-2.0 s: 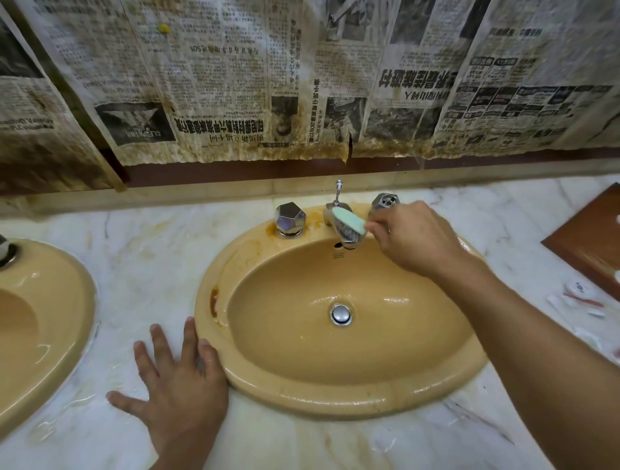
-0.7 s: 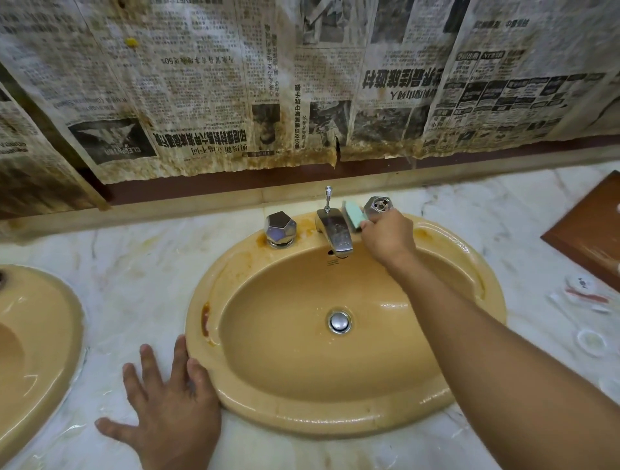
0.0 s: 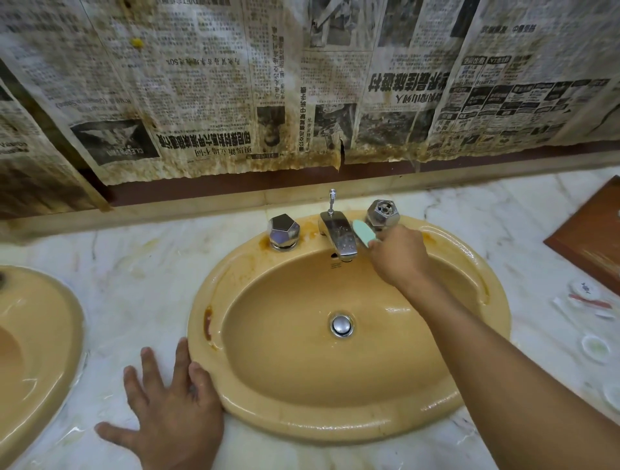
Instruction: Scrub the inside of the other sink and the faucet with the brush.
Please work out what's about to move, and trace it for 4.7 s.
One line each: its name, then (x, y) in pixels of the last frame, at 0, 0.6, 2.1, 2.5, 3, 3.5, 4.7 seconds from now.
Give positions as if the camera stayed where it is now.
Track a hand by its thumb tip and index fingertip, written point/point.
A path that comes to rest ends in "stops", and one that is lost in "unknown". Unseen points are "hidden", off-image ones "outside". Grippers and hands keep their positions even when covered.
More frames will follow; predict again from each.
mint green scrub brush: (369, 238) (367, 232) (365, 236) (352, 209) (367, 206) (325, 205) (315, 245)
right hand: (378, 242)/(383, 243) (377, 231)/(374, 235) (381, 233)/(379, 237) (364, 213)/(361, 216) (377, 202)/(374, 202) (342, 194)/(334, 196) (313, 256)/(310, 256)

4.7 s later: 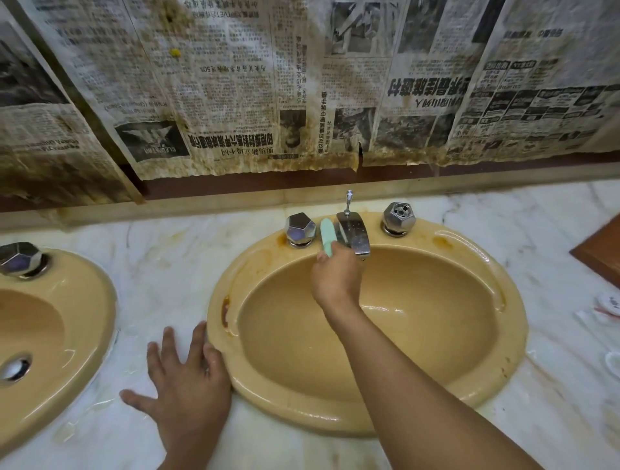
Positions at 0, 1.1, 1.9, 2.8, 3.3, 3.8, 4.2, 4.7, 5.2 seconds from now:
mint green scrub brush: (329, 243) (320, 248) (319, 224) (322, 225) (306, 232) (299, 222) (317, 253) (318, 256) (318, 236)
right hand: (327, 253)/(324, 253) (322, 255)/(321, 244) (317, 228)/(316, 227) (317, 231)/(319, 232) (312, 243)/(310, 230) (310, 231)/(308, 217) (324, 268)/(325, 253) (317, 267)/(314, 254) (324, 246)/(320, 244)

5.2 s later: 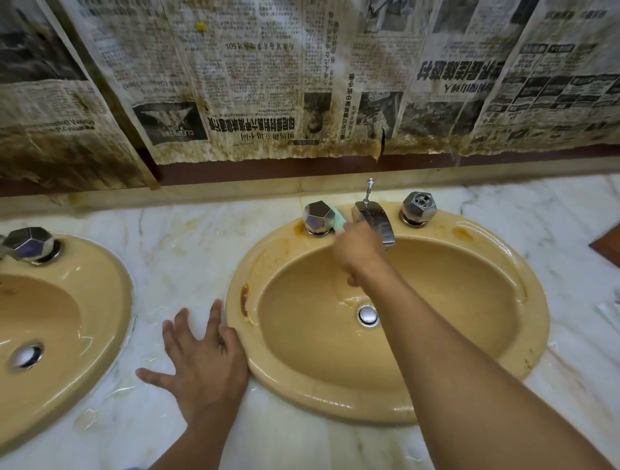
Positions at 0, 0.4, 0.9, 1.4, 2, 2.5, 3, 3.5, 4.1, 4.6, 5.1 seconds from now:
mint green scrub brush: (339, 225) (352, 269) (339, 299) (326, 288) (290, 249) (303, 229) (302, 227) (310, 241) (296, 224) (299, 233) (325, 241)
left hand: (217, 331)/(211, 303) (221, 331)/(217, 308) (331, 279)/(332, 295) (312, 304)/(318, 305) (283, 250)/(281, 257) (298, 233)/(298, 243) (298, 236)/(296, 234) (308, 250)/(310, 249) (291, 221)/(292, 222) (292, 232)/(291, 234) (318, 240)/(320, 238)
right hand: (345, 235)/(339, 233) (378, 281)/(361, 274) (359, 320)/(345, 316) (395, 345)/(392, 322) (516, 416)/(550, 389) (510, 410)/(545, 389) (510, 411)/(546, 390) (508, 412)/(546, 390) (509, 412)/(548, 388) (509, 411)/(546, 389) (514, 412)/(548, 389)

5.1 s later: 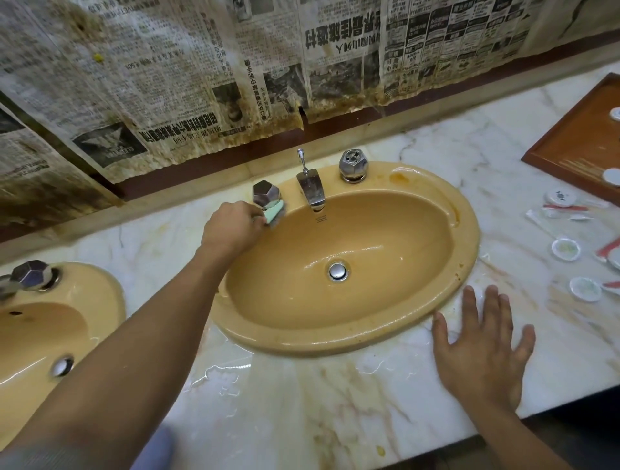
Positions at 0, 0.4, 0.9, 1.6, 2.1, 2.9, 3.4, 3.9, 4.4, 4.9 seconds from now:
mint green scrub brush: (269, 214) (238, 228) (245, 206) (226, 237) (199, 266) (220, 308) (203, 275) (192, 286) (212, 299) (207, 297)
left hand: (260, 214)/(266, 212) (228, 229)/(231, 230) (238, 204)/(240, 206) (213, 238)/(218, 238) (187, 278)/(195, 274) (212, 320)/(218, 317) (192, 284)/(198, 277) (179, 300)/(190, 292) (198, 308)/(209, 302) (196, 297)/(204, 303)

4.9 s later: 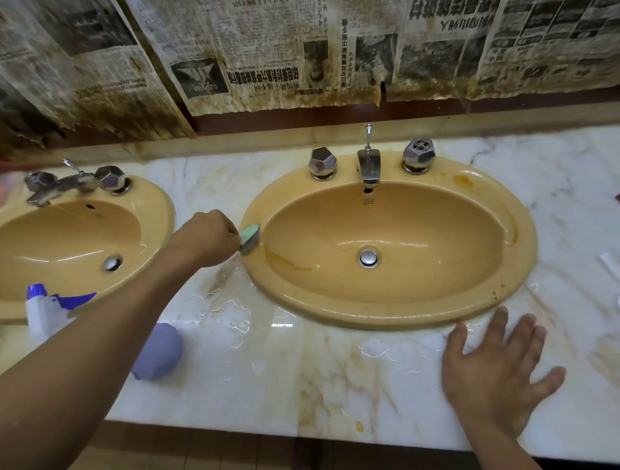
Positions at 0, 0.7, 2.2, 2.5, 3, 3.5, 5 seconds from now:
mint green scrub brush: (244, 237) (270, 276) (286, 287) (303, 308) (265, 289) (292, 305) (324, 313)
left hand: (235, 234)/(239, 242) (256, 275)/(265, 273) (275, 297)/(281, 290) (293, 315)/(294, 298) (260, 300)/(260, 286) (287, 314)/(283, 297) (323, 318)/(314, 306)

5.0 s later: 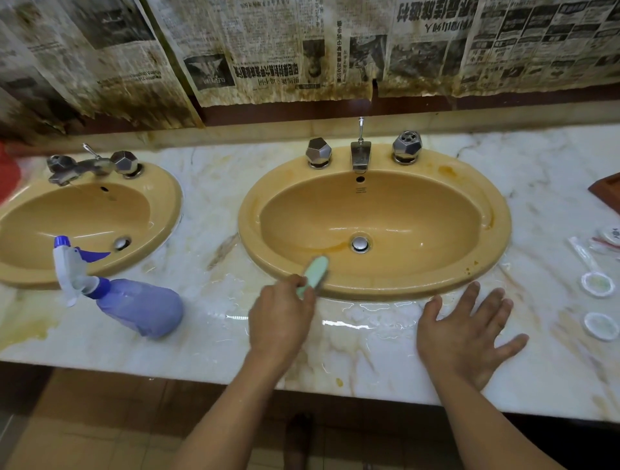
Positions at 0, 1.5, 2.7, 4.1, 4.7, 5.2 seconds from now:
mint green scrub brush: (311, 280) (366, 313) (436, 293) (358, 296) (428, 295) (470, 281)
left hand: (310, 283)/(303, 275) (369, 348)/(330, 280) (314, 290)/(299, 262) (315, 292)/(300, 264) (322, 291)/(303, 266) (323, 291)/(304, 266)
right hand: (444, 302)/(485, 291) (366, 313)/(360, 326) (445, 296)/(436, 320) (365, 299)/(367, 315) (437, 299)/(434, 320) (478, 283)/(474, 302)

